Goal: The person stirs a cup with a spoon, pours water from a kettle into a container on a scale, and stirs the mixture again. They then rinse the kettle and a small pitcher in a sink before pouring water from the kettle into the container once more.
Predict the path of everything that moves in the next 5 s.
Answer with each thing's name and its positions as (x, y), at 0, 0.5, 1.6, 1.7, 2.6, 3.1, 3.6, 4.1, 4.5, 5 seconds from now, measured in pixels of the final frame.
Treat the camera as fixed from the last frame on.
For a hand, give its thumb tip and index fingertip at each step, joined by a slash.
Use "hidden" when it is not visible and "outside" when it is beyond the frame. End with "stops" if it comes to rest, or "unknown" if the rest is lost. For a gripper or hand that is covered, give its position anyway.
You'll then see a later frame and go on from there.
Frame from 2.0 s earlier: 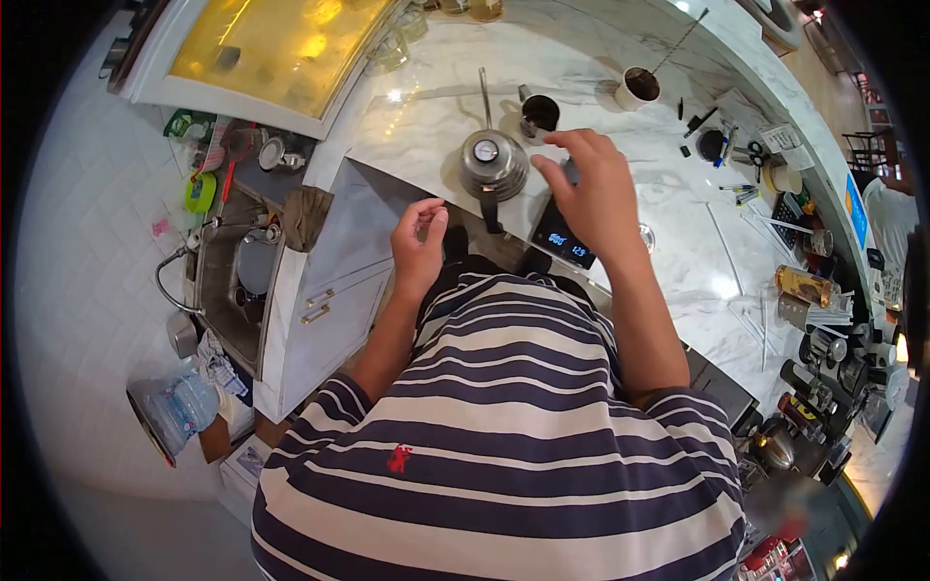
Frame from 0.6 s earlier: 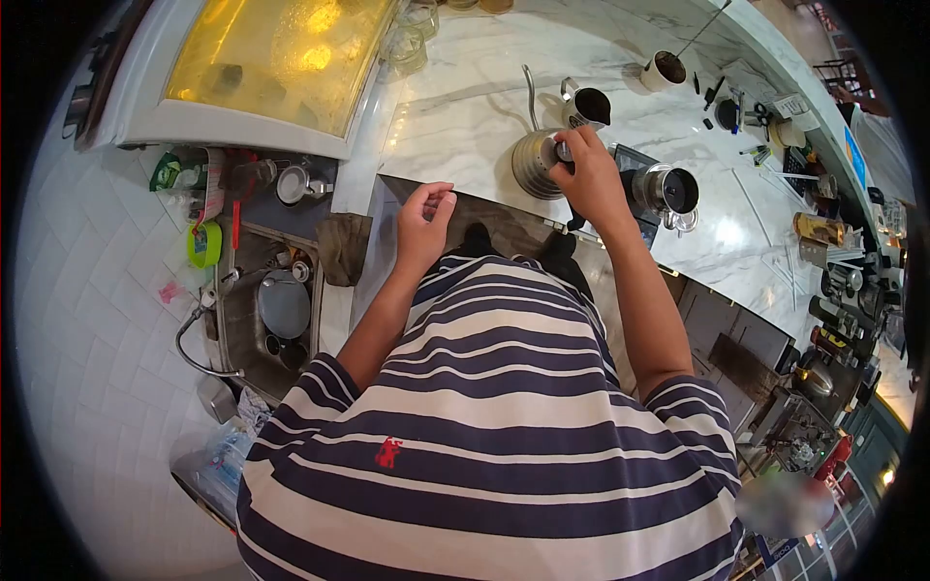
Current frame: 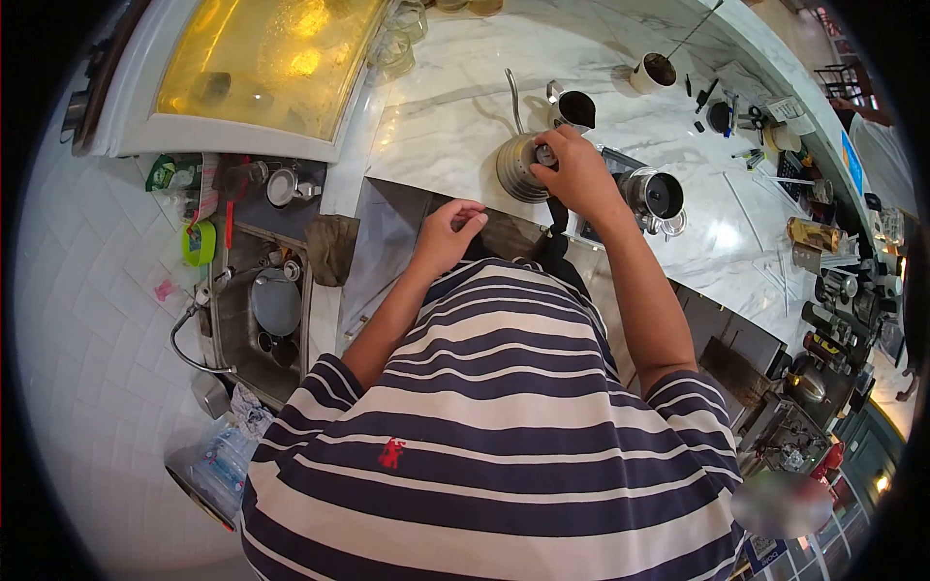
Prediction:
kettle lid with thermometer: (542, 154) (545, 156) (542, 137) (552, 133) (512, 96) (445, 107) (439, 118) stops
left hand: (483, 218)/(481, 208) (552, 237)/(553, 224) (517, 218)/(514, 219) (511, 214)/(509, 213) (421, 204)/(425, 192) (380, 224)/(383, 212) (381, 245)/(381, 232) (371, 258)/(370, 247) (288, 231)/(272, 218) (287, 207)/(276, 176)
right hand: (537, 167)/(540, 144) (538, 169)/(539, 145) (549, 144)/(546, 121) (561, 138)/(558, 115) (525, 88)/(521, 81) (450, 105)/(464, 90) (436, 122)/(456, 100) (433, 126)/(456, 93) (366, 165)/(375, 136) (316, 190)/(322, 177)

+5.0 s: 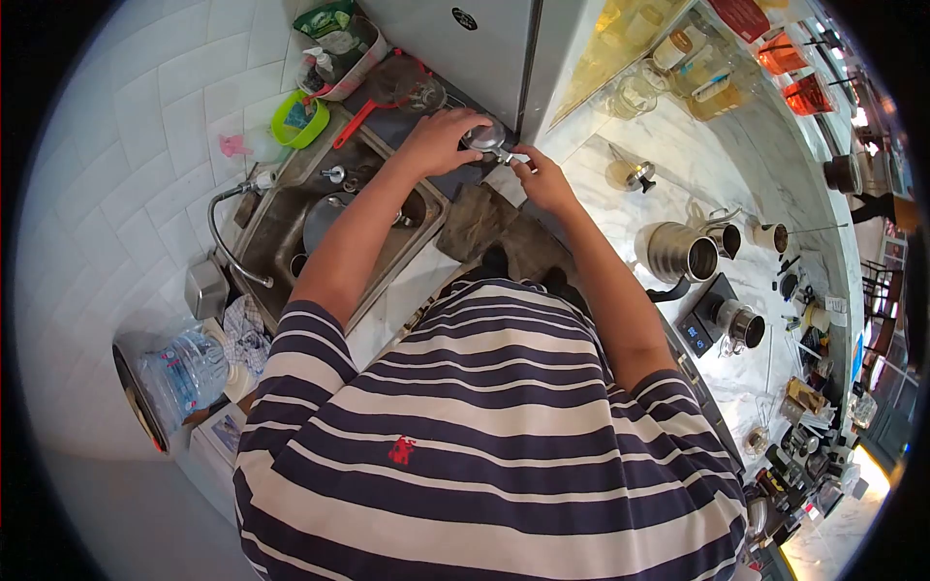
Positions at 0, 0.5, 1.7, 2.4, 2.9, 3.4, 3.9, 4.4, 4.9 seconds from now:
steel pitcher with pale handle: (487, 144) (481, 143) (597, 201) (752, 320) (744, 308) (734, 298) (732, 296) (737, 304) (747, 309)
flat round metal lid: (482, 135) (477, 134) (492, 197) (641, 233) (654, 227) (652, 230) (650, 224) stops
left hand: (474, 156)/(485, 120) (476, 153)/(479, 122) (494, 216)/(485, 188) (639, 253)/(636, 225) (652, 244)/(653, 217) (648, 246)/(650, 219) (646, 240)/(650, 215) (641, 239)/(645, 214) (638, 238)/(643, 213)
right hand: (509, 162)/(513, 152) (504, 165)/(505, 159) (620, 234)/(611, 252) (746, 348)/(732, 356) (739, 336)/(725, 346) (732, 324)/(720, 338) (730, 323)/(720, 339) (737, 332)/(728, 342) (746, 333)/(738, 345)

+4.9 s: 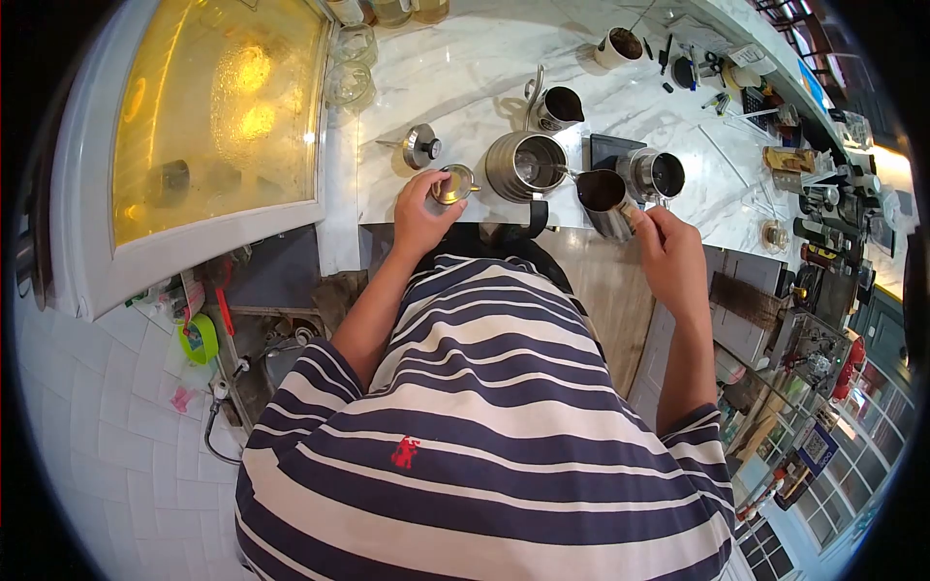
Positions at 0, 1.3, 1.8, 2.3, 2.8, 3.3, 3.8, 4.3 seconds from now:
steel pitcher with pale handle: (606, 200) (596, 193) (587, 187) (586, 186) (572, 177) (568, 167) (580, 158) (579, 151)
right hand: (636, 213)/(641, 228) (628, 198)/(638, 213) (611, 187)/(626, 204) (608, 183)/(625, 202) (593, 175)/(612, 191) (590, 173)/(606, 185) (591, 182)/(592, 189) (586, 178)/(594, 187)

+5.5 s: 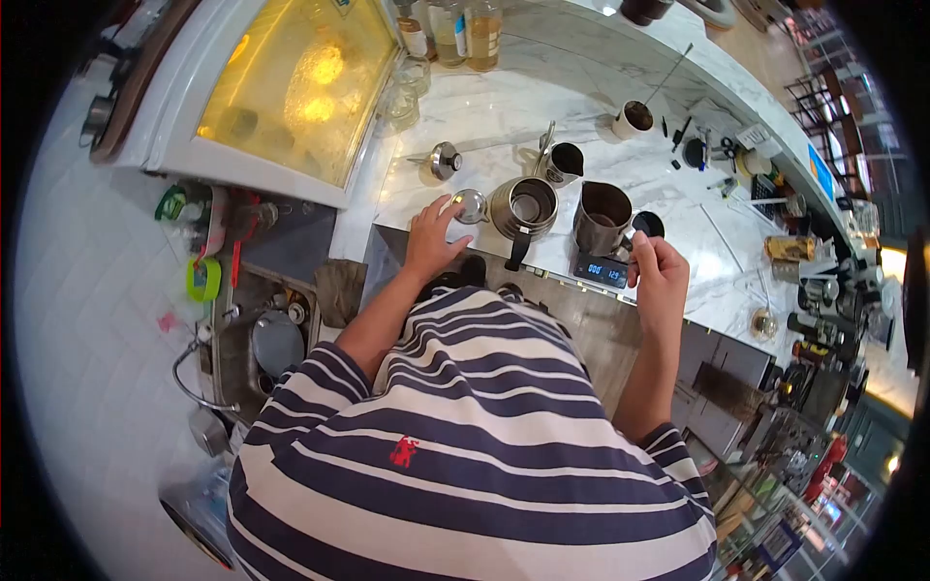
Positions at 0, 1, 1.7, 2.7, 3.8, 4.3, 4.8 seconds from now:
kettle lid with thermometer: (445, 160) (445, 160) (445, 160) (442, 173) (561, 195) (535, 196) (535, 198)
steel pitcher with pale handle: (602, 218) (345, 253) (289, 232) stops
left hand: (468, 239)/(462, 204) (330, 311)/(301, 299) (304, 327)/(278, 318) (349, 303)/(329, 282) (429, 232)/(414, 207) (446, 222)/(435, 198) (467, 207)/(460, 187)
right hand: (638, 231)/(628, 254) (378, 246)/(388, 261) (314, 236)/(322, 237) (440, 182)/(452, 169) (565, 209)/(574, 182) (537, 206)/(541, 181) (534, 209)/(536, 186)

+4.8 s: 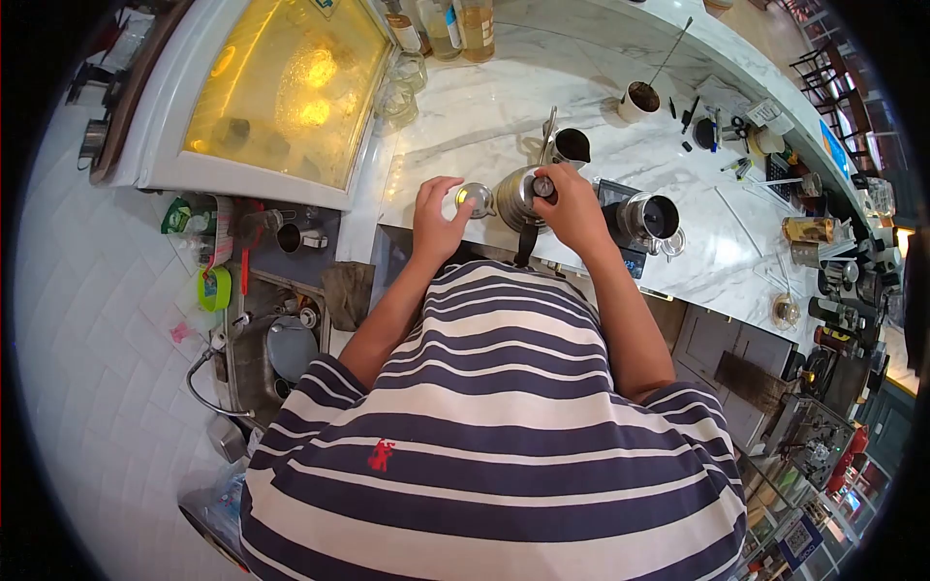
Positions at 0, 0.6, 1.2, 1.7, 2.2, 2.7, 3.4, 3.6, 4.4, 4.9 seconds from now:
left hand: (470, 201)/(461, 181) (512, 184)/(511, 179) (514, 183)/(511, 177) (513, 183)/(513, 176) (512, 183)/(514, 177) (514, 189)/(514, 177) (514, 185)/(514, 178) stops

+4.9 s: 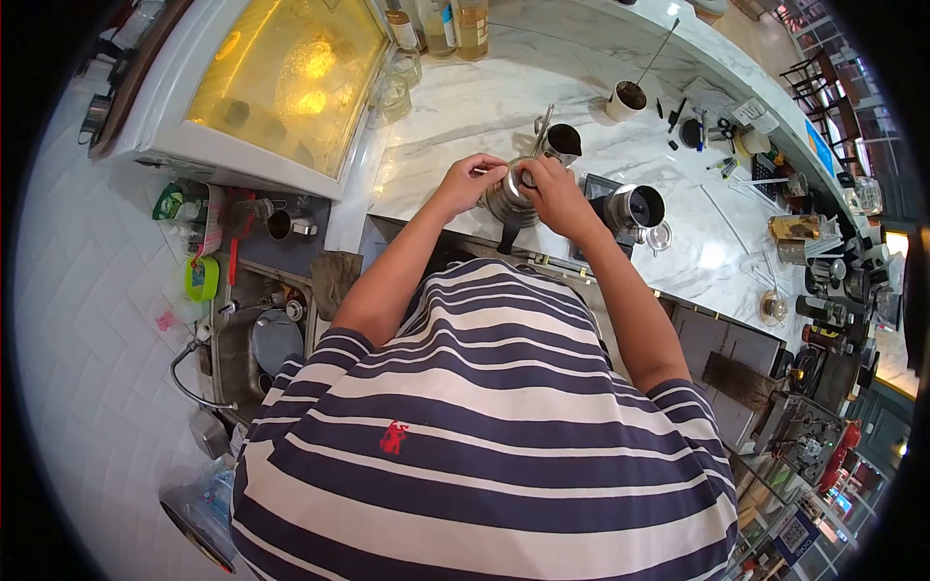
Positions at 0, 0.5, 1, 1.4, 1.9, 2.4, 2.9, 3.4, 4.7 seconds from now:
flat round metal lid: hidden hidden hidden hidden (464, 192) (463, 193) (463, 210) (462, 217) (654, 176)
left hand: (505, 170)/(506, 164) (505, 169)/(506, 164) (502, 177)/(505, 166) (496, 188)/(499, 174) (464, 194)/(460, 181) (456, 221)/(458, 188) (451, 236)/(460, 216) (449, 230)/(451, 224) (528, 210)/(523, 181)
right hand: (525, 190)/(520, 168) (522, 187)/(520, 168) (523, 189)/(520, 167) (515, 179)/(541, 171) (520, 185)/(531, 165) (550, 231)/(565, 217) (528, 273)/(539, 264) (516, 285)/(525, 277) (684, 190)/(672, 195)

